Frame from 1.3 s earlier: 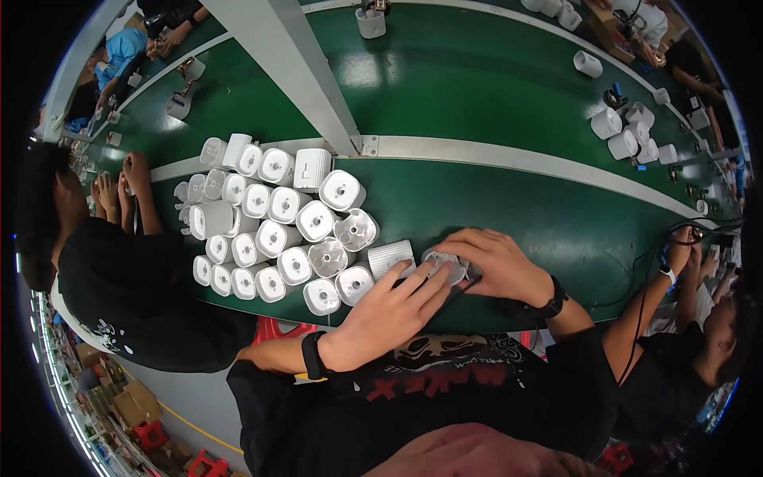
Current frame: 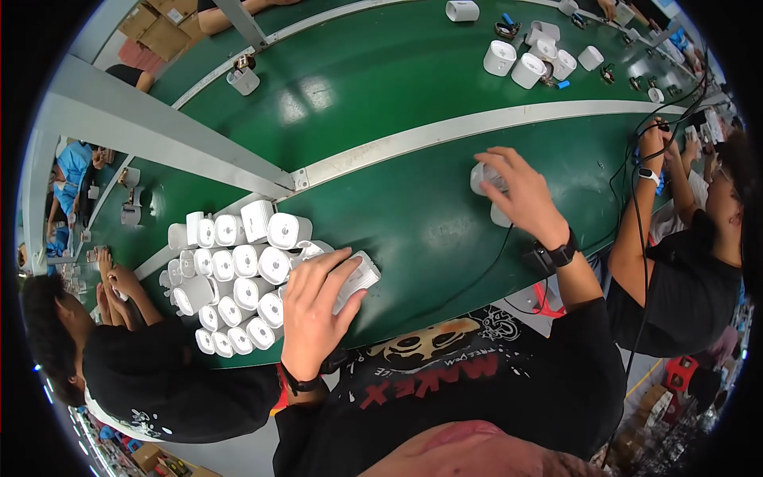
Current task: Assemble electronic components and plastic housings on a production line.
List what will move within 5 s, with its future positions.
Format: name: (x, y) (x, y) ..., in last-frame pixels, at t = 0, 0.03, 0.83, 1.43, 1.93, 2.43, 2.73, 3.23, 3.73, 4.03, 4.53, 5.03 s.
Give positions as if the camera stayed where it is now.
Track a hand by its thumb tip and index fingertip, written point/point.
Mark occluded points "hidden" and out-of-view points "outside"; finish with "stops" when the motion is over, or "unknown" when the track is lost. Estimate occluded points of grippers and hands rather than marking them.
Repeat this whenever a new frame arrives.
white plastic housing: (486, 179) (490, 175) (552, 139) (550, 133) (557, 128) (552, 144) (554, 139) (563, 132) stops
white plastic housing: (501, 215) (503, 211) (559, 175) (562, 170) (562, 170) (549, 177) (550, 170) (577, 164) stops
white plastic housing: (500, 57) (500, 57) (500, 57) (500, 57) (500, 57) (500, 57) (500, 57) (435, 63) (424, 73) (412, 93) (397, 107) (406, 96)
white plastic housing: (528, 70) (528, 70) (528, 70) (528, 70) (528, 70) (528, 70) (528, 70) (471, 79) (454, 95) (448, 91) (449, 91) (451, 201)
left hand: (359, 294)/(354, 264) (358, 293)/(353, 263) (460, 315)/(455, 263) (536, 311)/(571, 304) (426, 340)/(449, 319) (470, 274)/(457, 242) (488, 239)/(485, 203) (439, 100)/(434, 68) (436, 90)/(428, 58) (423, 105)/(406, 82) (411, 112)/(383, 111) (401, 104)/(389, 98)
right hand: (487, 188)/(479, 160) (491, 183)/(483, 155) (546, 130)/(555, 116) (543, 125)/(547, 110) (551, 122)/(560, 105) (544, 143)/(552, 116) (546, 163)/(549, 127) (473, 92)/(469, 56) (452, 106)/(459, 75) (449, 96)/(458, 65) (452, 116)/(460, 75) (490, 96)/(494, 64)

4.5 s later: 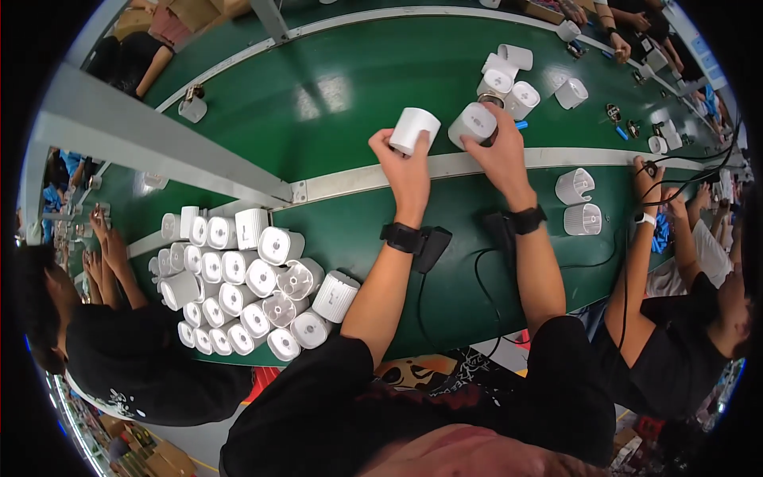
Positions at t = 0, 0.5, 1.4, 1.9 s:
white plastic housing: (414, 131) (424, 120) (442, 219) (442, 219)
white plastic housing: (472, 125) (453, 249) stops
left hand: (428, 135)/(398, 128) (419, 125)/(407, 115) (437, 143)/(432, 126) (429, 132)/(419, 115)
right hand: (468, 144)/(485, 102) (512, 131)/(523, 98) (508, 224)/(478, 184) (469, 89)/(473, 78)

